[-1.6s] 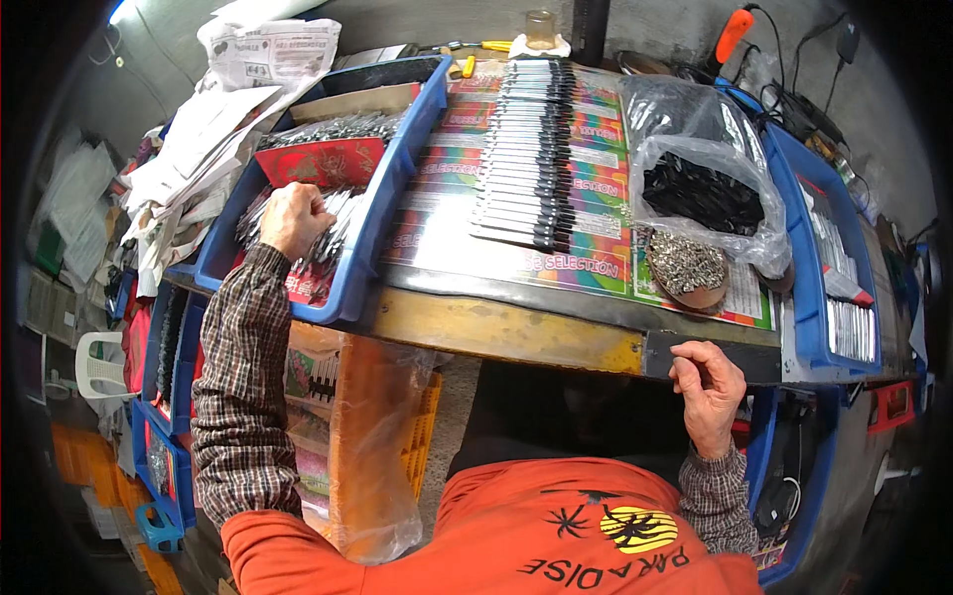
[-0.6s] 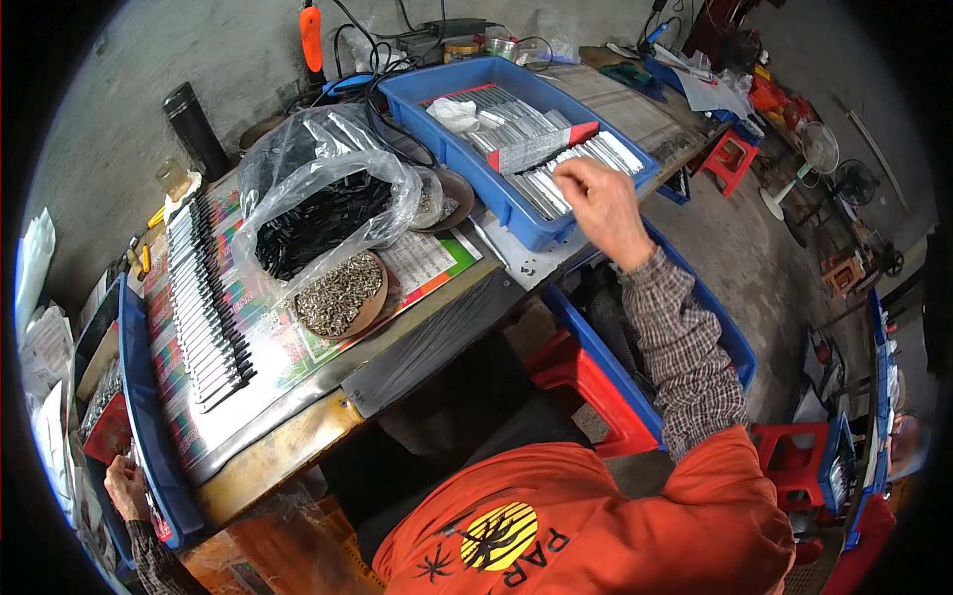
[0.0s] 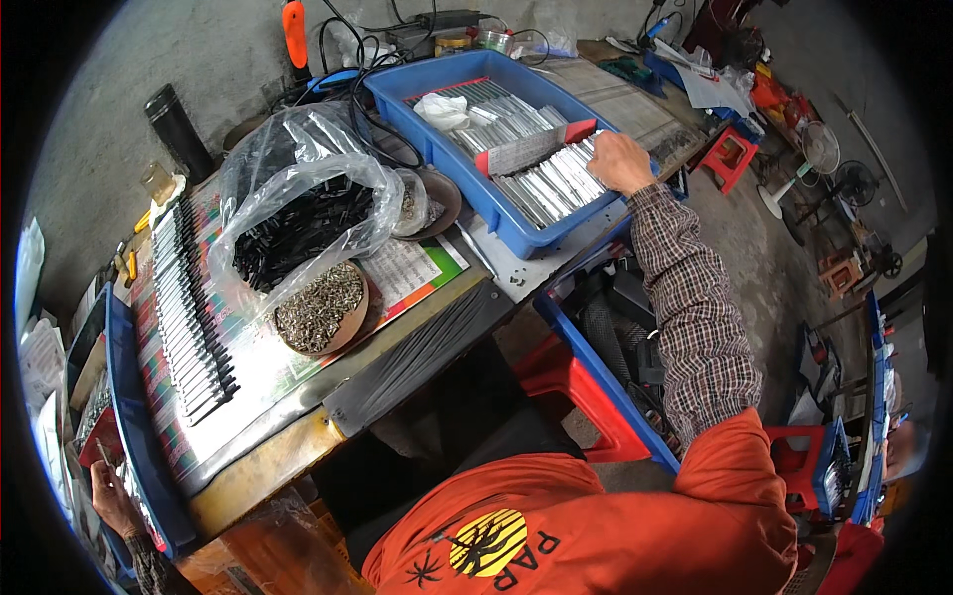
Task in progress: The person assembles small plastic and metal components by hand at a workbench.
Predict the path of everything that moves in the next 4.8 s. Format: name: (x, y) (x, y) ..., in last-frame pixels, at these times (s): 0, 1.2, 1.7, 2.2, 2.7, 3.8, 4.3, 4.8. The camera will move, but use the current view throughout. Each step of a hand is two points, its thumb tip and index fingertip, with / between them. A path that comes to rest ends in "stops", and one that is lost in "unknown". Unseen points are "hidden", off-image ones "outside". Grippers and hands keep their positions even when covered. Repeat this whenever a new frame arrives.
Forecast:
silver metal compass leg: hidden (276, 469) (360, 476) (366, 460) (368, 458) (392, 488) (363, 426) (343, 429)
silver metal compass leg: hidden (444, 326) (376, 457) (377, 455) (380, 453) (392, 483) (368, 425) (348, 431)
left hand: (109, 470)/(107, 468) (295, 459)/(290, 453) (356, 465)/(355, 450) (365, 463)/(366, 448) (365, 458)/(368, 448) (392, 476)/(395, 469) (375, 435)/(356, 424) (346, 441)/(334, 430)
right hand: (598, 157)/(599, 154) (446, 348)/(447, 341) (378, 471)/(339, 426) (381, 472)/(343, 424) (383, 471)/(344, 423) (383, 460)/(377, 455) (364, 424)/(358, 413) (319, 245)/(317, 233)

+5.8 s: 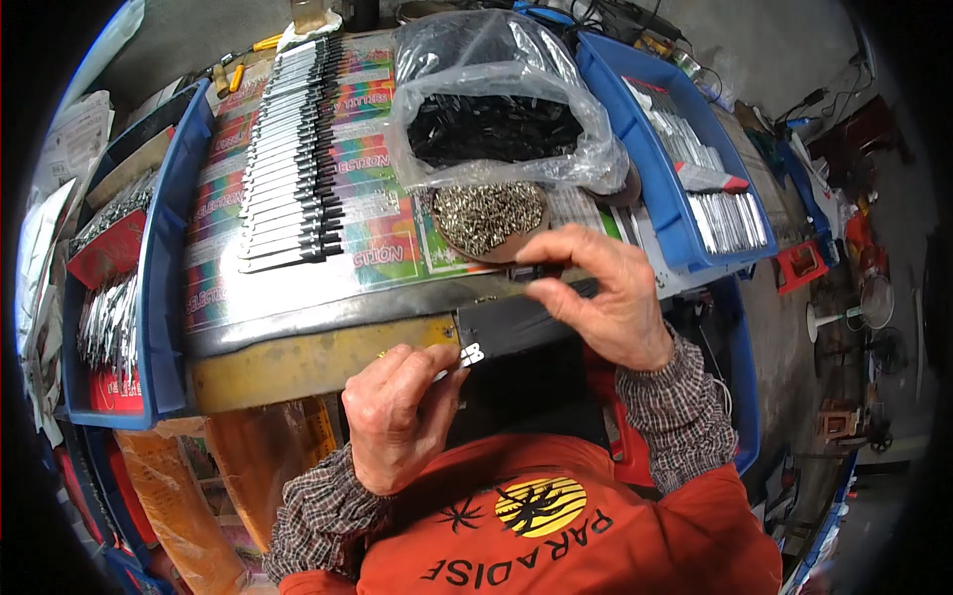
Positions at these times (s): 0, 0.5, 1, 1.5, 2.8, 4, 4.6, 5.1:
silver metal compass leg: (462, 360) (490, 385) (495, 390) (493, 394) (494, 422) (495, 424) (493, 404) (449, 378)
silver metal compass leg: (466, 363) (494, 388) (499, 393) (497, 398) (497, 425) (498, 427) (495, 407) (451, 381)
black plastic compass head: (533, 272) (534, 362) (519, 374) (503, 384) (509, 416) (510, 423) (507, 401) (463, 373)
left hand: (450, 373)/(451, 359) (478, 398)/(480, 385) (482, 402)/(485, 389) (480, 405)/(484, 391) (485, 431)/(485, 418) (485, 434)/(487, 421) (480, 413)/(482, 401) (439, 390)/(435, 376)
right hand: (528, 287)/(527, 250) (527, 374)/(524, 349) (521, 375)/(516, 358) (507, 374)/(499, 371) (506, 427)/(502, 407) (506, 429)/(502, 412) (530, 382)/(529, 358) (528, 266)/(531, 229)

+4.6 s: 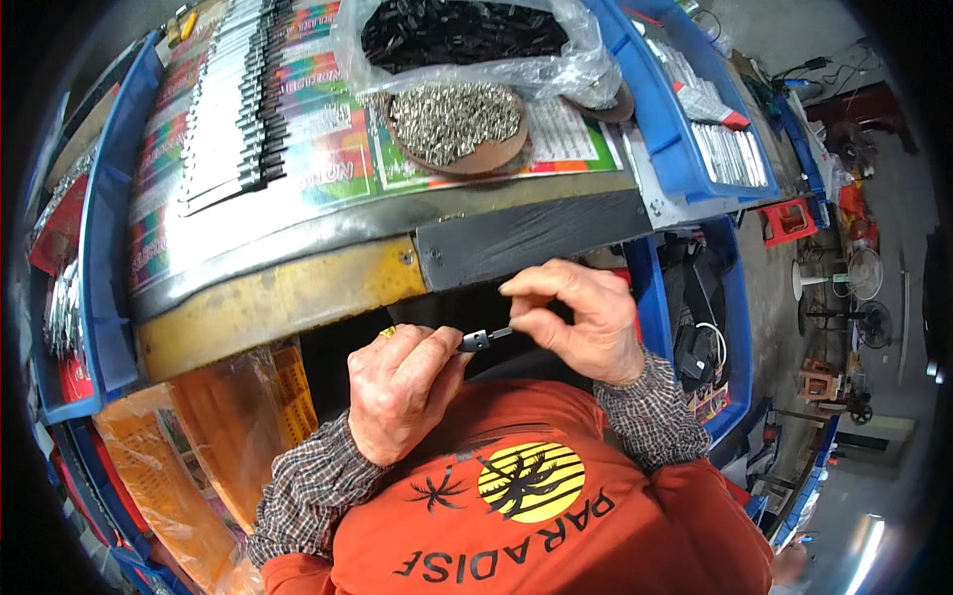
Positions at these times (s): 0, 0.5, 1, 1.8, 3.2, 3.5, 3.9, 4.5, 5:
silver metal compass leg: (468, 344) (414, 313) (408, 313) (418, 320) (438, 336) (442, 321) (410, 307) stops
silver metal compass leg: (471, 347) (417, 316) (412, 316) (421, 323) hidden hidden hidden hidden hidden
black plastic compass head: (484, 339) (430, 307) (425, 307) (433, 315) (444, 333) (454, 318) (422, 304) stops
left hand: (453, 354)/(454, 339) (404, 329)/(397, 311) (398, 332)/(392, 311) (407, 342)/(397, 325) (423, 349)/(429, 328) (427, 336)/(427, 311) (394, 326)/(396, 305) (398, 329)/(393, 306) (397, 333)/(391, 311)
right hand: (511, 317)/(510, 288) (508, 181)/(512, 137) (492, 186)/(499, 139) (500, 181)/(503, 170) (455, 339)/(456, 322) (473, 292)/(476, 261) (505, 171)/(524, 135) (483, 180)/(501, 147) (473, 175)/(489, 156)

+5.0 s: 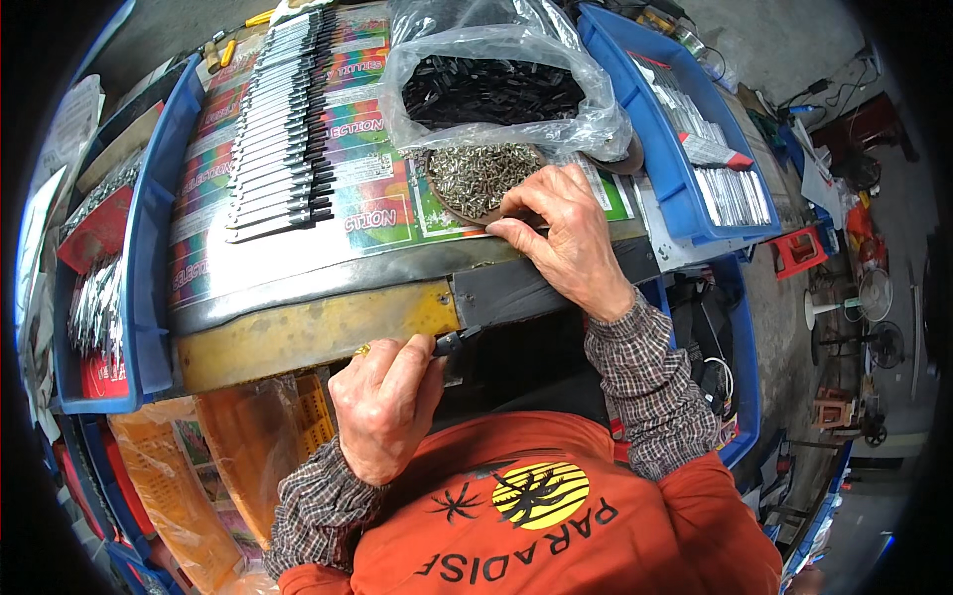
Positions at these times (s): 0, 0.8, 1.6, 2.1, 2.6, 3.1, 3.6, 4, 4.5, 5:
silver metal compass leg: (439, 347) (449, 356) hidden hidden hidden (353, 248) (276, 82) (290, 71) hidden hidden
silver metal compass leg: hidden (452, 359) hidden hidden hidden (356, 249) (277, 83) (290, 73) hidden hidden
black plastic compass head: (450, 342) (462, 351) (461, 359) (460, 346) (468, 347) (372, 237) (294, 70) (307, 67) (306, 67) (298, 67)
left hand: (429, 365)/(426, 345) (440, 370)/(433, 356) (446, 376)/(447, 355) (445, 360)/(443, 346) (451, 362)/(454, 345) (354, 257)/(349, 239) (268, 87)/(272, 73) (282, 74)/(290, 62) (285, 70)/(296, 59) (276, 68)/(286, 59)
right hand: (500, 227)/(513, 210) (482, 324)/(490, 314) (483, 374)/(477, 356) (479, 358)/(472, 337) (469, 345)/(464, 346) (474, 295)/(479, 259) (476, 305)/(477, 274) (479, 317)/(478, 281) stops

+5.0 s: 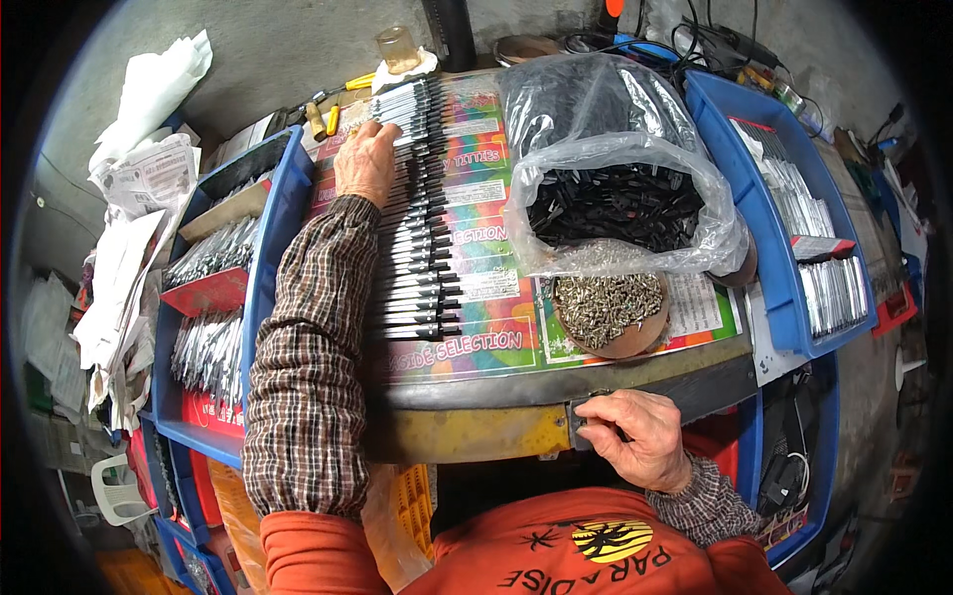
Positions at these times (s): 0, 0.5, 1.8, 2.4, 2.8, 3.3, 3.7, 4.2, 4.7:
silver metal compass leg: hidden hidden hidden hidden (216, 308) (320, 319) (381, 361) (464, 425) (566, 480)
silver metal compass leg: hidden hidden hidden hidden hidden hidden (826, 258) (815, 312) (640, 448)
left hand: (387, 143)/(397, 133) (357, 141)/(351, 139) (220, 325)/(218, 312) (191, 300)/(196, 300) (212, 326)/(218, 306) (326, 353)/(336, 351) (400, 389)/(398, 390) (473, 431)/(473, 428) (574, 473)/(575, 457)
right hand: (582, 431)/(585, 409) (595, 411)/(597, 397) (648, 407)/(648, 395) (823, 306)/(824, 300) (826, 266)/(826, 251) (814, 264)/(816, 248) (821, 267)/(829, 266) (803, 324)/(809, 322) (617, 466)/(629, 442)

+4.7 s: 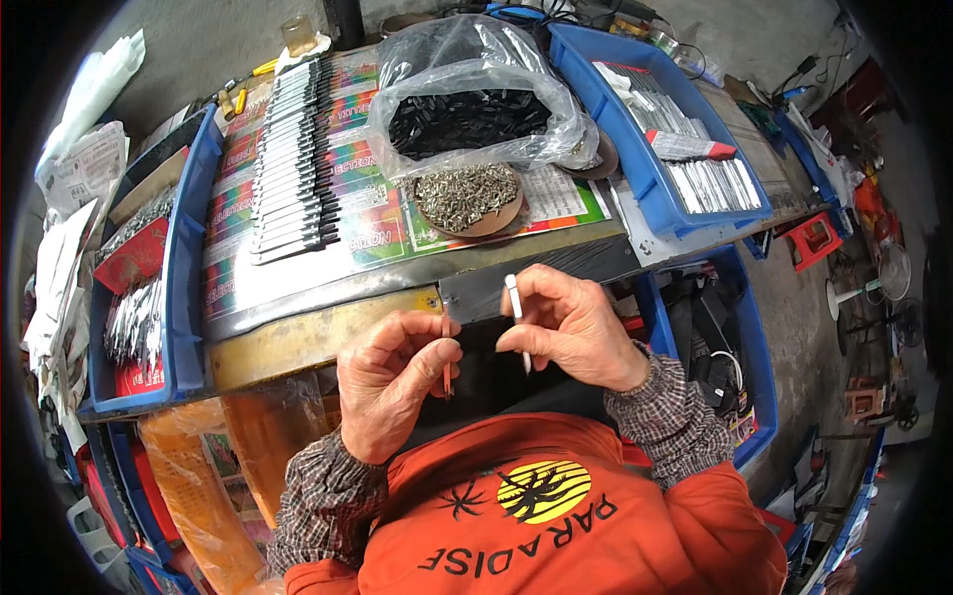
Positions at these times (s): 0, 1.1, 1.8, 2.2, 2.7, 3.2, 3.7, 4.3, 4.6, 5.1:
silver metal compass leg: (447, 354) (467, 350) (468, 348) (469, 388) (465, 312) (430, 313) (411, 313) stops
silver metal compass leg: (518, 318) (475, 350) (477, 348) (474, 385) (471, 313) (435, 316) (415, 315) stops
left hand: (452, 344)/(450, 329) (463, 354)/(472, 343) (466, 342)/(474, 337) (477, 374)/(482, 375) (464, 332)/(456, 315) (425, 332)/(419, 317) (407, 323)/(405, 310) (414, 329)/(408, 314) (408, 325)/(405, 310) (408, 320)/(406, 308)
right hand: (500, 340)/(506, 313) (471, 370)/(461, 315) (471, 364)/(456, 307) (484, 356)/(479, 349) (467, 316)/(467, 303) (514, 114)/(519, 111) (525, 69)/(546, 47) (406, 89)/(411, 48) (418, 87)/(417, 60) (475, 113)/(470, 104)

